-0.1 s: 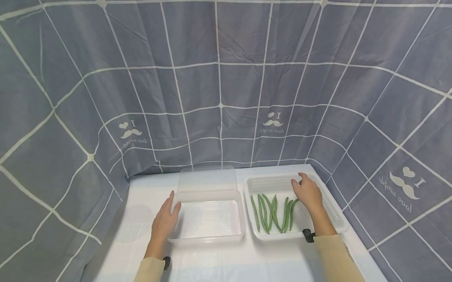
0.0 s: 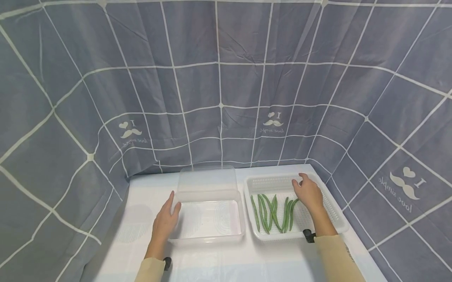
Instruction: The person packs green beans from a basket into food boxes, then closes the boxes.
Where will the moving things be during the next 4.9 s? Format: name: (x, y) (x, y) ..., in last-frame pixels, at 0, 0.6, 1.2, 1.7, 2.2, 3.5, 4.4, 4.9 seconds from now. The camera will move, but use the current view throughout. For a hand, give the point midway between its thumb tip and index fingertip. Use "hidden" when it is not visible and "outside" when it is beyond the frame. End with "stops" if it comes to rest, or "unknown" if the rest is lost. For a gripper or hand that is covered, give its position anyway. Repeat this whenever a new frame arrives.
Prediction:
green bean: (292, 214) (292, 214) (292, 214) (292, 214) (292, 214) (290, 212) (292, 206) (290, 196)
right hand: (296, 177) (295, 178) (296, 188) (298, 197) (297, 203) (290, 210) (290, 205) (287, 194)

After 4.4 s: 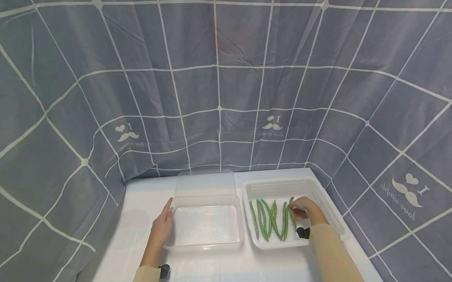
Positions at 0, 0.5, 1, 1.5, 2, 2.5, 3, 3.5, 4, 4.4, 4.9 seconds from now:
green bean: (292, 214) (290, 204) (282, 194) (270, 189) (257, 191) (244, 194) (231, 199) (224, 204) (217, 208) (213, 213) (212, 217)
right hand: (289, 210) (287, 199) (277, 185) (265, 180) (252, 180) (239, 185) (226, 190) (218, 195) (210, 201) (207, 207) (205, 213)

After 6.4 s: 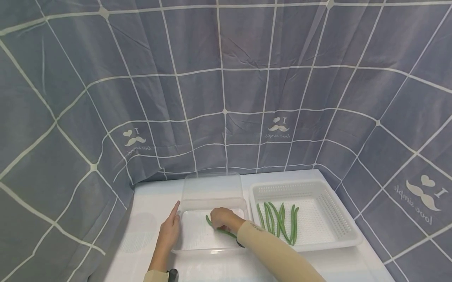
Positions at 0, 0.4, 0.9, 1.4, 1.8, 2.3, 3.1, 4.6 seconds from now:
right hand: (214, 228) (215, 227) (215, 227) (207, 220) (211, 208) (235, 198) (277, 199) (299, 213)

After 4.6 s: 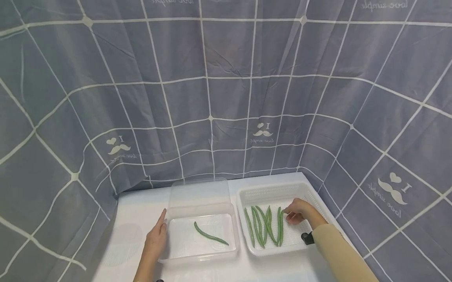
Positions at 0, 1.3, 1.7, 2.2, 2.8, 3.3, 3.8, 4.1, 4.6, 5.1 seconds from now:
green bean: (282, 228) (281, 228) (281, 229) (282, 227) (279, 220) (269, 211) (254, 206) (245, 204) (229, 206) (214, 215)
right hand: (285, 215) (282, 221) (281, 222) (282, 221) (275, 210) (264, 200) (249, 194) (240, 193) (223, 195) (204, 207)

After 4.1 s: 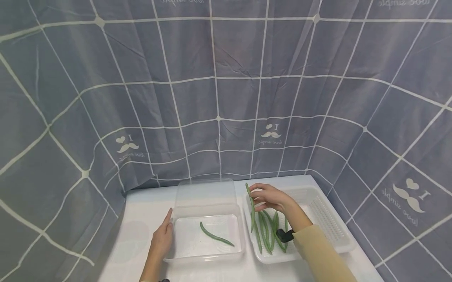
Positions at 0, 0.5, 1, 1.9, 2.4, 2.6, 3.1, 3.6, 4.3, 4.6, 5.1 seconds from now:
green bean: (252, 207) (236, 209) (220, 217) (214, 231) (214, 235) (214, 236) (214, 237) (206, 242) stops
right hand: (246, 195) (230, 196) (211, 208) (203, 224) (202, 229) (202, 229) (202, 231) (205, 232) (206, 214) (210, 204) (232, 194)

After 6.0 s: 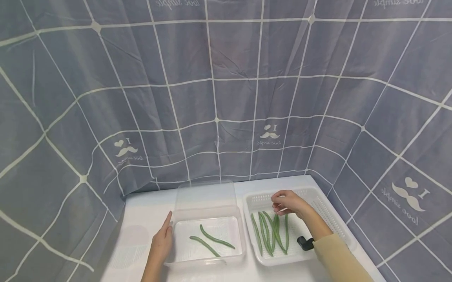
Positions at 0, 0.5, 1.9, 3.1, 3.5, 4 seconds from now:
green bean: (287, 233) (287, 233) (287, 232) (287, 230) (287, 226) (284, 219)
right hand: (270, 202) (289, 212) (286, 223) (285, 223) (281, 216) (277, 208)

